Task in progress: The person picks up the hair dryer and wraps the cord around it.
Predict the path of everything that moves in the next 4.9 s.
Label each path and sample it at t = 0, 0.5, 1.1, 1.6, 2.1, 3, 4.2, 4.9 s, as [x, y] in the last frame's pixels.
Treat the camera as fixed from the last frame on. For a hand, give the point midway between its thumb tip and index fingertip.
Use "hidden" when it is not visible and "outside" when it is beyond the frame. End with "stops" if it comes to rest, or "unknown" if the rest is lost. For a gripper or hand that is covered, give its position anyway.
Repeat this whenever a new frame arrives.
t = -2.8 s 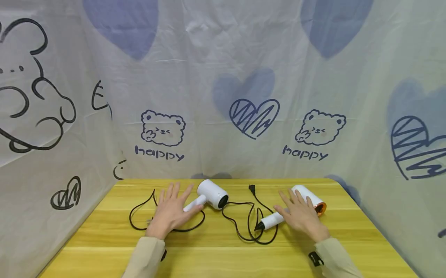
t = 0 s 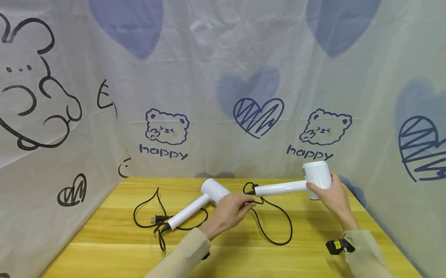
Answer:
left hand: [252, 200] [245, 186] [249, 203] [249, 194] [248, 187] [251, 194] [246, 190] [243, 183]
right hand: [311, 174] [304, 175] [302, 178] [307, 174] [303, 178] [301, 180] [305, 169] [302, 174]

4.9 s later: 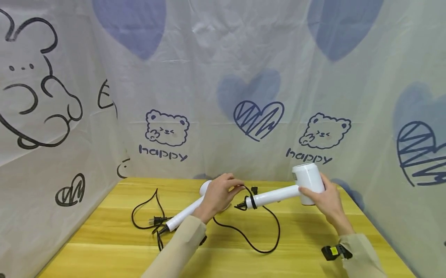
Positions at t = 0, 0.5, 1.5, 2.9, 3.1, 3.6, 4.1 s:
left hand: [242, 185] [245, 188] [249, 202] [242, 184] [241, 182] [242, 182] [246, 188]

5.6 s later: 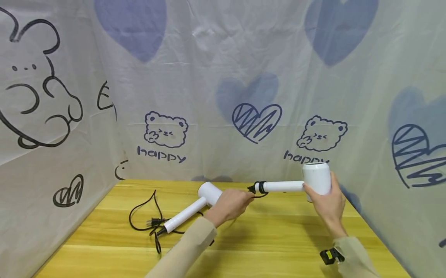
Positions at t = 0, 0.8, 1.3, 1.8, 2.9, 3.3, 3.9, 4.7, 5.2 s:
white hair dryer with black cord: [300, 186] [294, 195] [296, 196] [298, 184] [292, 184] [291, 182] [290, 191] [294, 193] [295, 183]
left hand: [250, 198] [242, 182] [245, 189] [247, 184] [247, 197] [248, 199] [241, 181] [245, 184] [249, 185]
right hand: [308, 175] [302, 179] [300, 181] [304, 182] [302, 175] [301, 172] [300, 175] [296, 181] [301, 181]

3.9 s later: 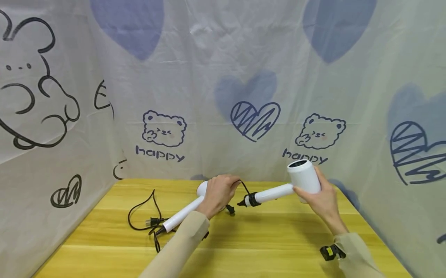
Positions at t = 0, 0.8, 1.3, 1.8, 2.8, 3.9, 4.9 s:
white hair dryer with black cord: [289, 189] [293, 191] [294, 181] [296, 180] [297, 177] [292, 190] [295, 197]
left hand: [240, 180] [244, 183] [248, 184] [250, 190] [250, 193] [239, 176] [244, 188]
right hand: [298, 174] [295, 179] [299, 180] [306, 176] [308, 169] [301, 174] [301, 182]

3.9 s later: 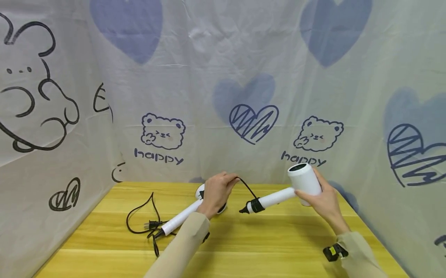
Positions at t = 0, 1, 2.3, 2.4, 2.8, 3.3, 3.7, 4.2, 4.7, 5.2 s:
left hand: [237, 178] [243, 190] [258, 206] [257, 204] [251, 194] [248, 188] [250, 191] [255, 189] [254, 193] [257, 189]
right hand: [299, 176] [299, 184] [304, 177] [305, 175] [303, 173] [298, 178] [298, 181] [300, 186] [296, 186] [298, 180]

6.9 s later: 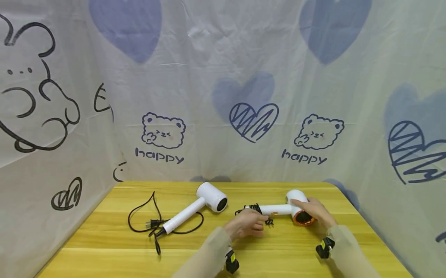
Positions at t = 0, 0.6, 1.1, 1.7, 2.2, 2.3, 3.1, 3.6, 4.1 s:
white hair dryer with black cord: [287, 209] [276, 209] [290, 205] stops
white hair dryer with black cord: [199, 203] [199, 203] [199, 203] [202, 199] [204, 200] [203, 200] [203, 207] [206, 211] [211, 204]
left hand: [264, 214] [247, 207] [226, 198] [220, 196] [218, 195] [218, 197] [205, 189] [205, 198] [205, 190]
right hand: [290, 199] [276, 196] [264, 204] [260, 204] [258, 204] [257, 205] [247, 211] [233, 224] [242, 202]

